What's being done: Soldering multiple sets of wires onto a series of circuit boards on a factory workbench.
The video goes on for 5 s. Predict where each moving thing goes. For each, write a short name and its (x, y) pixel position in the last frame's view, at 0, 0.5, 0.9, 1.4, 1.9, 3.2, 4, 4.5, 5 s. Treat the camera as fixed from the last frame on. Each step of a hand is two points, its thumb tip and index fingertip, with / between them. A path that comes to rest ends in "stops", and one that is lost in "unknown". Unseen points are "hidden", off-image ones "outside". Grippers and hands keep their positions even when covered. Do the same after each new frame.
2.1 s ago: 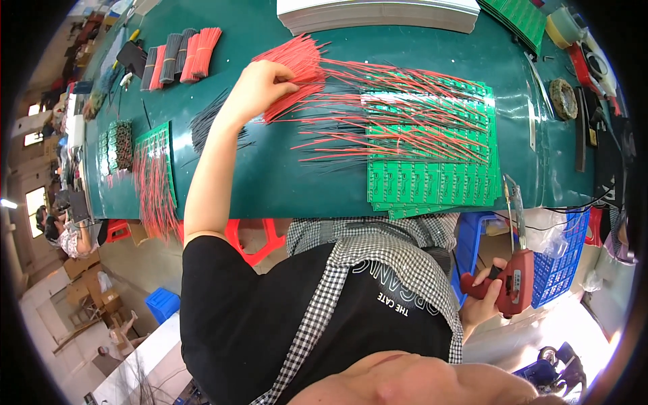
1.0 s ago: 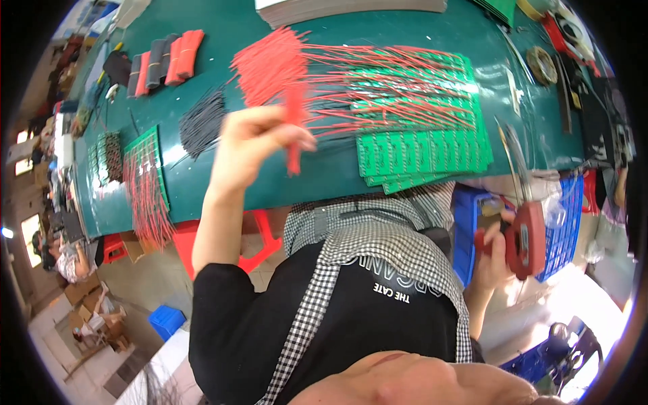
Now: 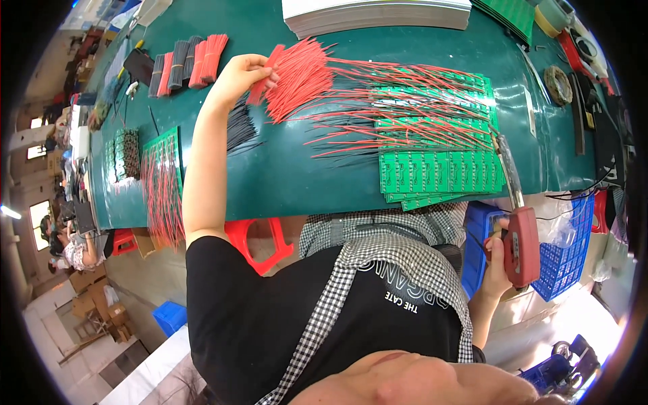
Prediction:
red soldering gun: (520, 231) (486, 206) (451, 216) (479, 263) (472, 260) (470, 262) (477, 267) (474, 268) (467, 263)
small bunch of red wires: (265, 75) (409, 206) (400, 215) (348, 164) (339, 167) (339, 168) (336, 164) (344, 160) (343, 159)
left hand: (274, 68)/(279, 67) (415, 206)/(415, 214) (427, 217)/(427, 226) (369, 182)/(387, 166) (366, 182)/(375, 170) (361, 186)/(380, 168) (367, 181)/(382, 169) (378, 182)/(393, 170) (378, 182)/(392, 169)
right hand: (496, 237)/(508, 220) (464, 211)/(490, 186) (452, 225)/(470, 199) (449, 278)/(454, 260) (438, 279)/(448, 255) (436, 283)/(451, 254) (441, 278)/(453, 258) (440, 281)/(449, 264) (441, 281)/(457, 251)

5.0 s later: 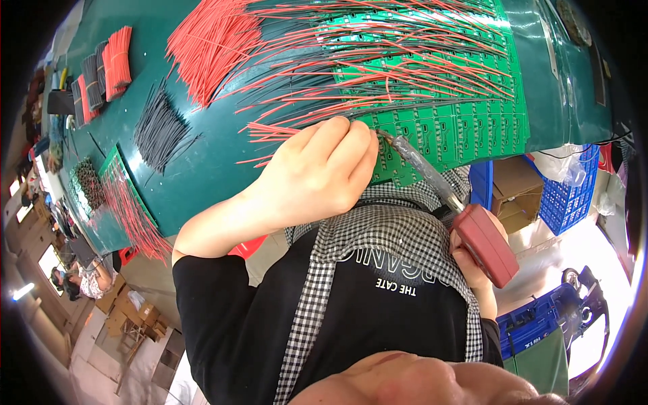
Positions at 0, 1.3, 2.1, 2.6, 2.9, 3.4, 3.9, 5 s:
red soldering gun: (476, 231) (489, 231) (491, 231) (486, 235) (500, 233) (493, 238) (507, 236) (512, 237)
small bunch of red wires: (294, 135) (312, 131) (319, 128) (319, 125) (322, 124) (330, 120) (332, 124) (346, 120)
left hand: (349, 152)/(366, 134) (370, 141)/(373, 134) (375, 151)/(401, 129) (375, 150)/(400, 131) (380, 151)/(403, 132) (389, 147)/(413, 126) (394, 146)/(417, 126) (407, 145)/(431, 128)
right hand: (446, 253)/(463, 215) (449, 245)/(462, 221) (450, 245)/(461, 226) (453, 253)/(474, 218) (463, 248)/(476, 215) (453, 252)/(474, 220) (470, 256)/(478, 221) (475, 257)/(484, 225)

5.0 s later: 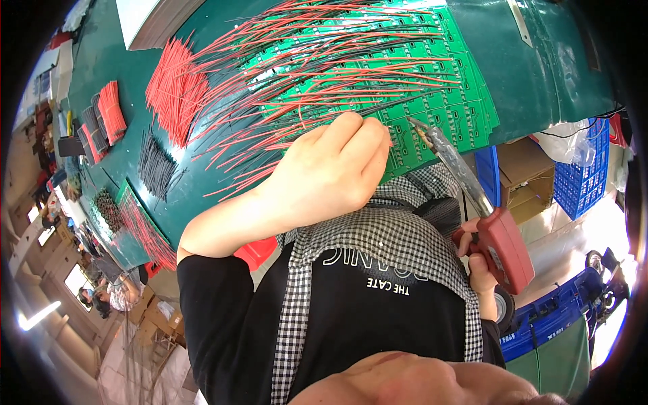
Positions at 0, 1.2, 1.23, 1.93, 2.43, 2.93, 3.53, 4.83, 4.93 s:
red soldering gun: (500, 235) (492, 237) (492, 237) (504, 236) (497, 236) (516, 235) (503, 237) stops
left hand: (361, 153)/(379, 132) (371, 155)/(396, 128) (372, 155)/(396, 128) (388, 147)/(412, 124) (388, 145)/(411, 122) (399, 138)/(426, 118) (408, 138)/(430, 118) (417, 132)/(439, 116) (416, 133)/(441, 116)
right hand: (456, 259)/(469, 223) (454, 250)/(474, 218) (454, 253)/(475, 218) (462, 257)/(482, 214) (459, 252)/(484, 216) (478, 255)/(492, 212) (466, 248)/(490, 217) stops

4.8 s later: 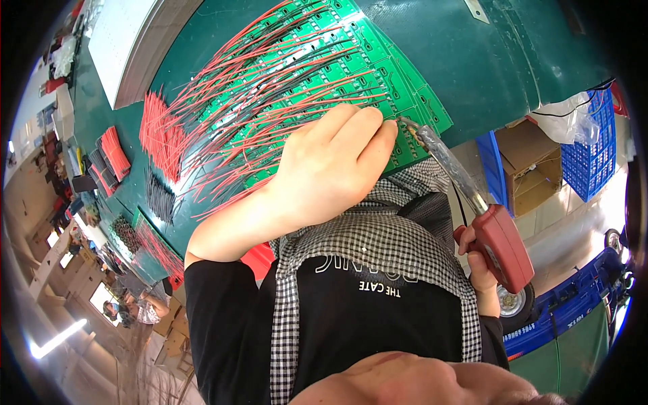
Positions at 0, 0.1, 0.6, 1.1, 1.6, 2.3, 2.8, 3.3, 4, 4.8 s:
red soldering gun: (497, 233) (495, 233) (505, 228) (516, 224) (515, 218) (511, 221) (505, 231) (508, 200) (471, 250) (451, 233)
small bunch of black wires: hidden hidden hidden hidden hidden (150, 172) (126, 199) (247, 216) (239, 209) (233, 204)
left hand: (371, 142)/(389, 124) (372, 144)/(390, 123) (368, 146)/(387, 120) (170, 149)/(159, 137) (161, 174)/(157, 171) (149, 170)/(149, 168) (127, 194)/(127, 188) (238, 225)/(245, 213) (245, 217)/(245, 204) (266, 203)/(268, 187)
right hand: (455, 246)/(478, 212) (455, 246)/(475, 213) (469, 256)/(477, 208) (488, 245)/(501, 208) (485, 239)/(496, 204) (482, 240)/(494, 208) (474, 248)/(492, 211) (453, 203)/(480, 170) (417, 249)/(427, 233) (414, 255)/(421, 228)

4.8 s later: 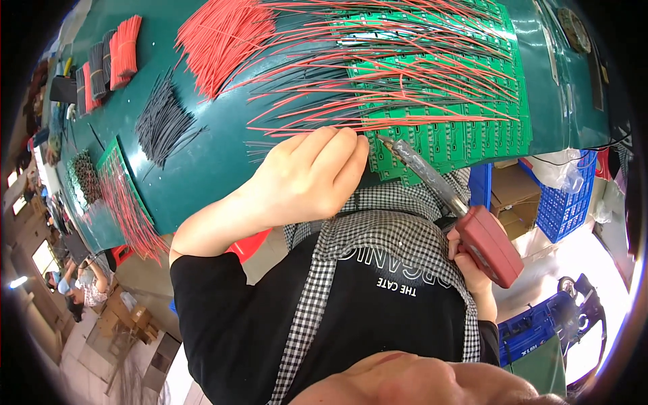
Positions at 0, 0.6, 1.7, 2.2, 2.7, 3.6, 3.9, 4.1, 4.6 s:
red soldering gun: (480, 233) (480, 236) (487, 232) (484, 232) (480, 232) (496, 231) (489, 231) stops
small bunch of black wires: (296, 150) (298, 155) (301, 149) (308, 145) (305, 148) (313, 149) stops
left hand: (339, 160)/(360, 141) (341, 166)/(361, 149) (346, 168)/(369, 145) (353, 163)/(377, 144) (354, 161)/(377, 145) (360, 169)/(383, 141) (363, 163)/(390, 140) stops
right hand: (441, 251)/(453, 226) (444, 262)/(464, 219) (447, 250)/(455, 229) (446, 250)/(456, 228) (446, 256)/(467, 216) (455, 248)/(466, 225) (453, 248)/(463, 227) (452, 252)/(461, 226) (454, 255)/(465, 221)

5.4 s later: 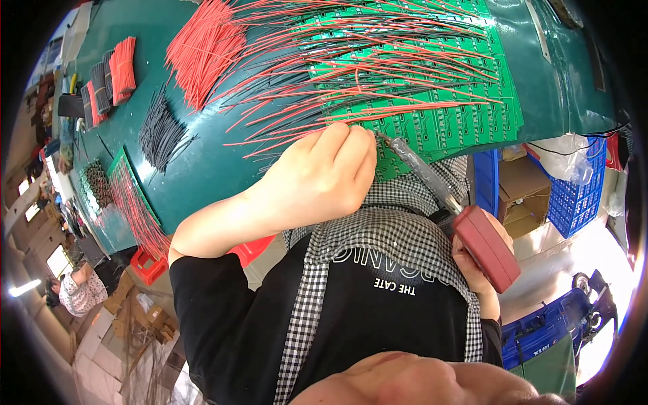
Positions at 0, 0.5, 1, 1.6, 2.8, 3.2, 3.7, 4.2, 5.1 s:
red soldering gun: (478, 234) (496, 234) (475, 236) (501, 198) (486, 238) (482, 236) (482, 238) (476, 240) (488, 240)
small bunch of black wires: (290, 153) (288, 151) (283, 160) hidden (274, 165) (275, 166) (275, 166) (275, 167) (285, 166)
left hand: (342, 158)/(363, 134) (341, 153)/(357, 131) (336, 166)/(358, 145) (352, 176)/(343, 165) (340, 173)/(361, 152) (330, 161)/(348, 136) (338, 172)/(358, 148) (337, 170)/(356, 147) (351, 168)/(377, 142)
right hand: (449, 253)/(473, 210) (451, 251)/(473, 216) (445, 252)/(464, 216) (460, 238)/(464, 213) (447, 251)/(456, 232) (442, 255)/(457, 227) (445, 259)/(466, 221) (439, 263)/(470, 215) (451, 258)/(468, 226)

